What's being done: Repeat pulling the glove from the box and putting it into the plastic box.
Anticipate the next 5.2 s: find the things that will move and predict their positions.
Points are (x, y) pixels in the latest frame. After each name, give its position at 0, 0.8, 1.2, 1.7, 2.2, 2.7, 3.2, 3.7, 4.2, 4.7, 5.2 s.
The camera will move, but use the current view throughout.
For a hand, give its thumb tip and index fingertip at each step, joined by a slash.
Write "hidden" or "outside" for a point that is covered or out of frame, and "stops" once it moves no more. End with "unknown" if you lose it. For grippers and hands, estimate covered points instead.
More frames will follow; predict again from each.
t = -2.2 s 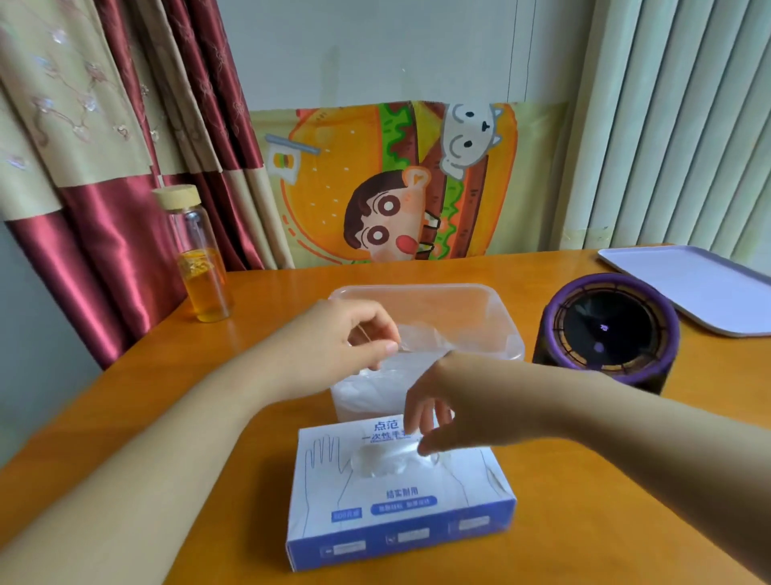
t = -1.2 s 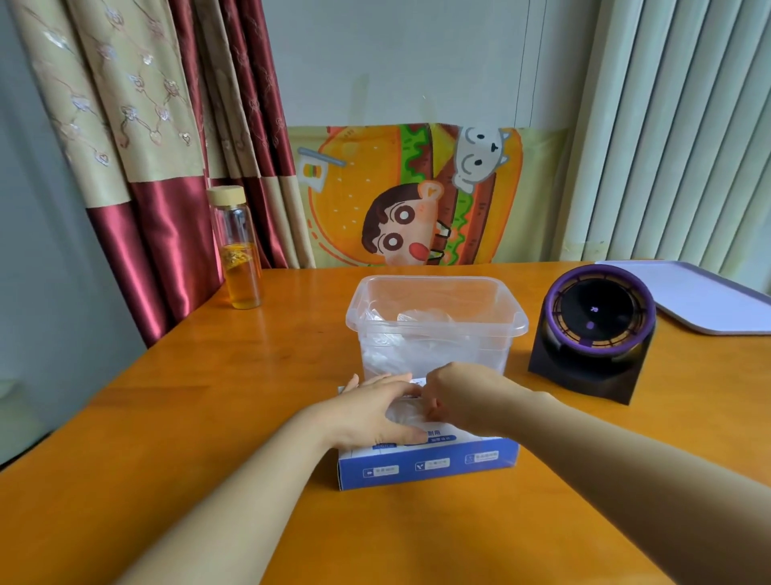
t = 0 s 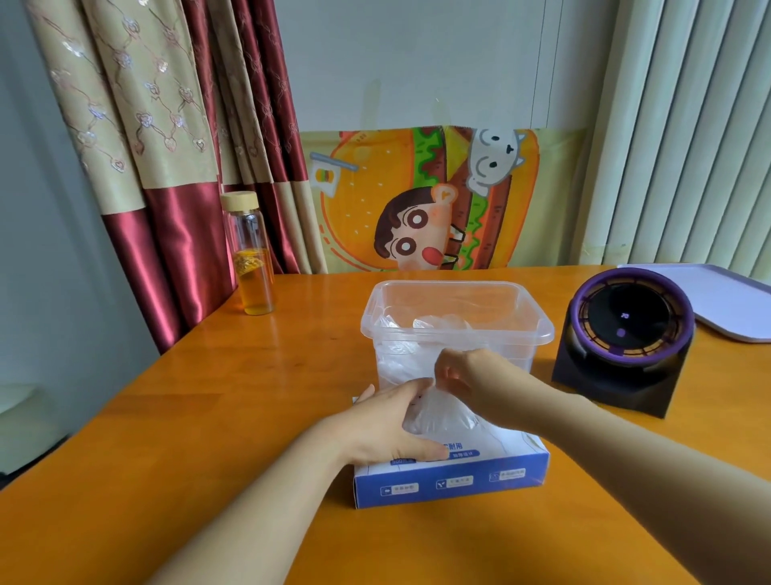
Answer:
blue and white glove box: (449, 456) (446, 454) (445, 456) (445, 455) (445, 452) (445, 450) (441, 450) (436, 441) stops
clear plastic glove: (440, 413) (447, 410) (432, 418) (440, 414) (440, 403) (451, 368) (474, 303) (449, 285) (472, 278) (446, 242) (393, 239)
left hand: (457, 446)/(438, 376) (453, 445)/(434, 367) (468, 454)/(445, 380) (466, 454)/(441, 377) (450, 451)/(427, 403) (461, 453)/(436, 392) (458, 456)/(437, 360) (513, 316)/(506, 323) (453, 236)/(472, 222) (382, 208)/(386, 202) (322, 245)/(324, 235)
right hand: (433, 373)/(430, 370) (454, 364)/(455, 381) (425, 404)/(426, 400) (429, 387)/(422, 366) (440, 366)/(440, 356) (462, 307)/(463, 329) (504, 217)/(491, 254) (449, 223)/(447, 254) (496, 208)/(482, 201) (516, 228)/(505, 249) (439, 221)/(427, 183)

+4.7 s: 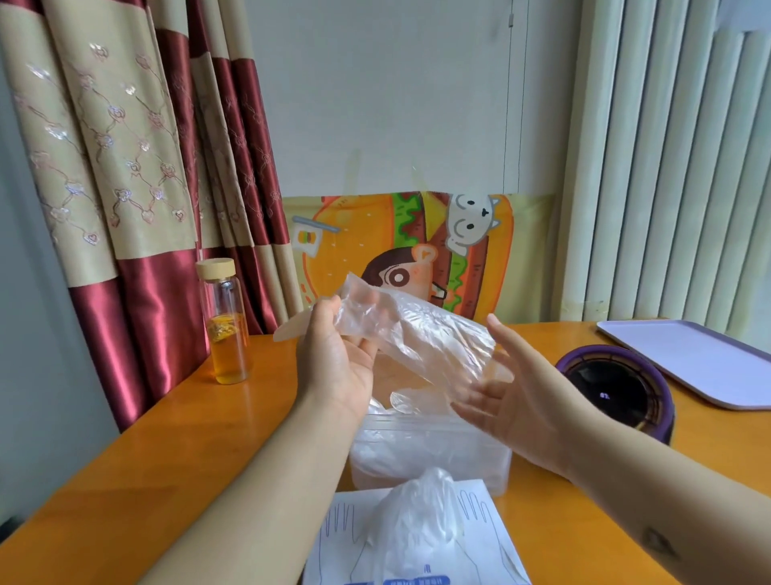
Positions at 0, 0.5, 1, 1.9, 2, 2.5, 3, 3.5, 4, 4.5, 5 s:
clear plastic glove: (412, 332) (362, 321) (270, 386) (426, 411) (428, 409) (416, 395) (442, 420) (433, 422) (428, 423) (432, 432) hidden
left hand: (347, 297)/(351, 290) (289, 327)/(292, 316) (179, 314)/(167, 288) (416, 386)/(413, 362) (412, 395)/(409, 366) (371, 349)/(392, 347) (408, 425)/(421, 418) (387, 420)/(412, 426) (398, 434)/(392, 425) (426, 376)/(437, 362) (415, 512)/(417, 491)
right hand: (481, 321)/(476, 331) (409, 304)/(396, 264) (251, 356)/(209, 338) (458, 378)/(431, 346) (462, 384)/(440, 348) (462, 378)/(444, 330) (477, 423)/(477, 407) (464, 435)/(472, 421) (458, 456)/(449, 415) (441, 389)/(434, 377) (417, 492)/(410, 476)

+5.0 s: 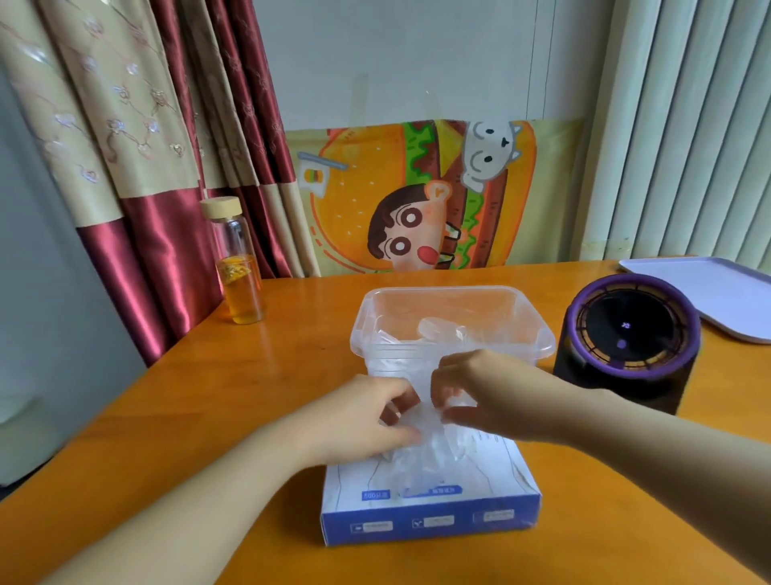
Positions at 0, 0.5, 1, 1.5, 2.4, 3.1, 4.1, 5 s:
blue and white glove box: (430, 489) (440, 479) (440, 476) (439, 479) (425, 469) (426, 447) stops
clear plastic glove: (428, 440) (433, 420) (450, 415) (441, 394) (390, 355) (410, 326) (408, 320) (425, 308)
left hand: (429, 431)/(430, 413) (408, 386)/(413, 401) (459, 449)/(460, 381) (466, 407)/(457, 366) (380, 320)/(415, 355) (445, 239)/(448, 261) (404, 271)/(409, 257) (418, 243)/(422, 236)
right hand: (431, 414)/(424, 399) (435, 363)/(422, 365) (458, 370)/(454, 370) (429, 328)/(427, 338) (416, 444)/(426, 407) (403, 251)/(411, 212) (447, 268)/(418, 238) (465, 304)/(459, 257)

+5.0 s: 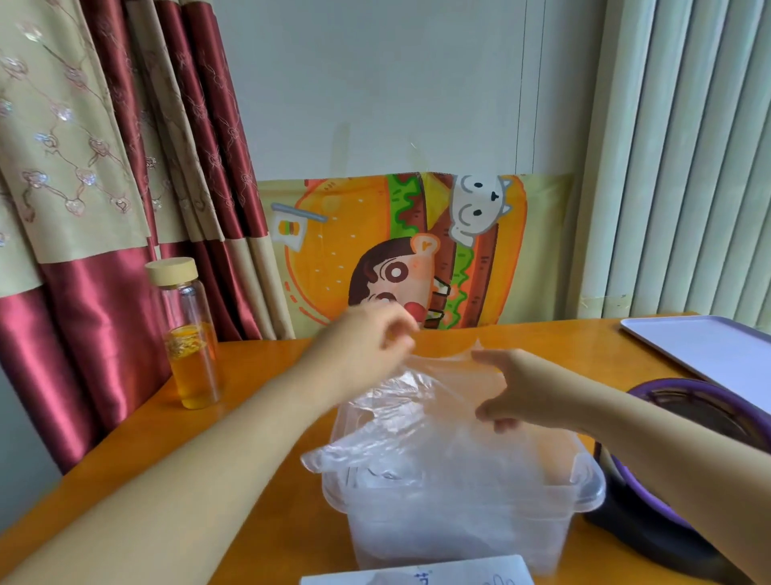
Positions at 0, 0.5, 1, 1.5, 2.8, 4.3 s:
clear plastic glove: (422, 416) (456, 463) (443, 468) (442, 543) hidden hidden
clear plastic glove: outside outside outside outside (503, 443) (401, 421)
left hand: (412, 333)/(416, 321) (404, 470)/(433, 463) (420, 498)/(430, 476) (418, 476)/(434, 469) (483, 459)/(459, 407) (359, 325)/(365, 319)
right hand: (473, 413)/(461, 343) (507, 466)/(493, 422) (479, 477)/(467, 455) (441, 502)/(444, 491) (463, 318)/(471, 340) (451, 384)/(433, 337)

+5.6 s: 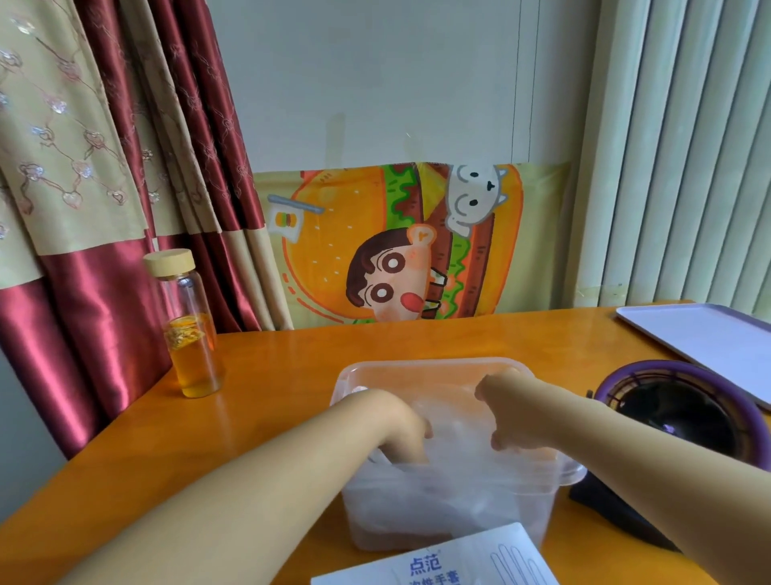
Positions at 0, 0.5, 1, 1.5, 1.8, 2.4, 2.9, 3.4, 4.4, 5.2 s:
blue and white glove box: (440, 563) (440, 563) (440, 563) (440, 563) outside outside outside stops
clear plastic glove: (452, 440) (447, 450) (449, 443) (429, 469) (429, 469) hidden hidden hidden hidden hidden
clear plastic glove: outside outside outside outside outside (444, 545) (469, 453) (476, 572) (382, 501) (443, 420)
left hand: (426, 456)/(433, 418) (416, 481)/(424, 459) (442, 464)/(441, 409) outside/(465, 548) outside/(461, 572) outside/(460, 563) outside/(413, 530) (463, 474)/(472, 389) (319, 440)/(326, 445) (431, 446)/(439, 404)
right hand: (490, 440)/(482, 399) (479, 458)/(481, 451) (469, 457)/(459, 413) outside/(421, 547) outside/(420, 575) (434, 504)/(424, 502) (470, 384)/(470, 396) (419, 463)/(460, 459) (415, 453)/(348, 390) (474, 441)/(455, 375)

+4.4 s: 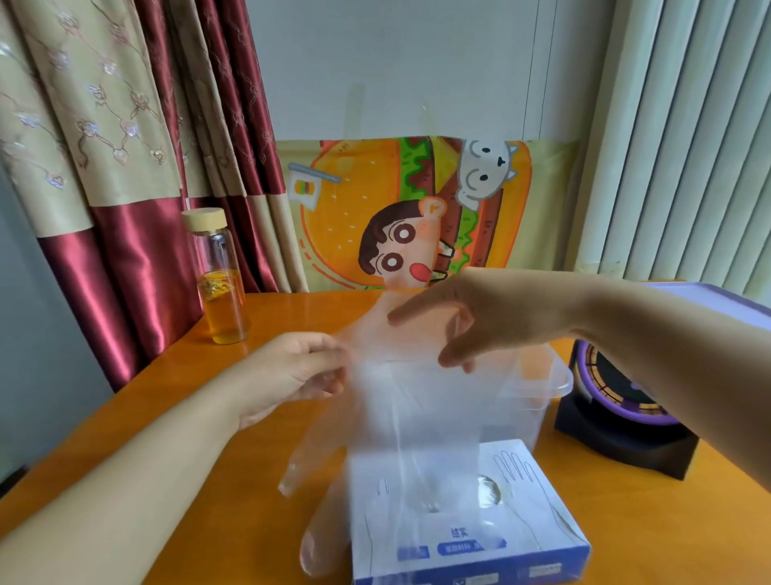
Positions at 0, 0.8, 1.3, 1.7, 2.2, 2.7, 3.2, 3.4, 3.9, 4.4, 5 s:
blue and white glove box: (467, 522) (467, 522) (467, 522) (467, 522) (467, 522) (460, 538) (465, 539) (465, 542) (468, 540) stops
clear plastic glove: (404, 404) (450, 358) (451, 382) (451, 376) (456, 385) (456, 385) (456, 385) (456, 385) hidden hidden hidden
clear plastic glove: (479, 492) (479, 492) (479, 492) (479, 492) (479, 492) (439, 492) (453, 477) (444, 483) (463, 438) (465, 408) (431, 391)
left hand: (354, 356)/(358, 362) (440, 377)/(447, 348) (441, 405)/(457, 373) (435, 410)/(421, 394) (458, 337)/(463, 332) (470, 536)/(465, 455) (467, 542)/(454, 429) (469, 543)/(449, 419) (479, 538)/(483, 447) (502, 455)/(444, 319) (400, 375)/(415, 365)
right hand: (434, 358)/(381, 312) (477, 373)/(463, 323) (468, 366)/(460, 340) (468, 418)/(494, 388) (453, 351)/(453, 343) (454, 490)/(449, 484) (451, 439)/(447, 435) (451, 488)/(443, 460) (469, 365)/(468, 382) (459, 341)/(456, 347) (500, 326)/(486, 302)

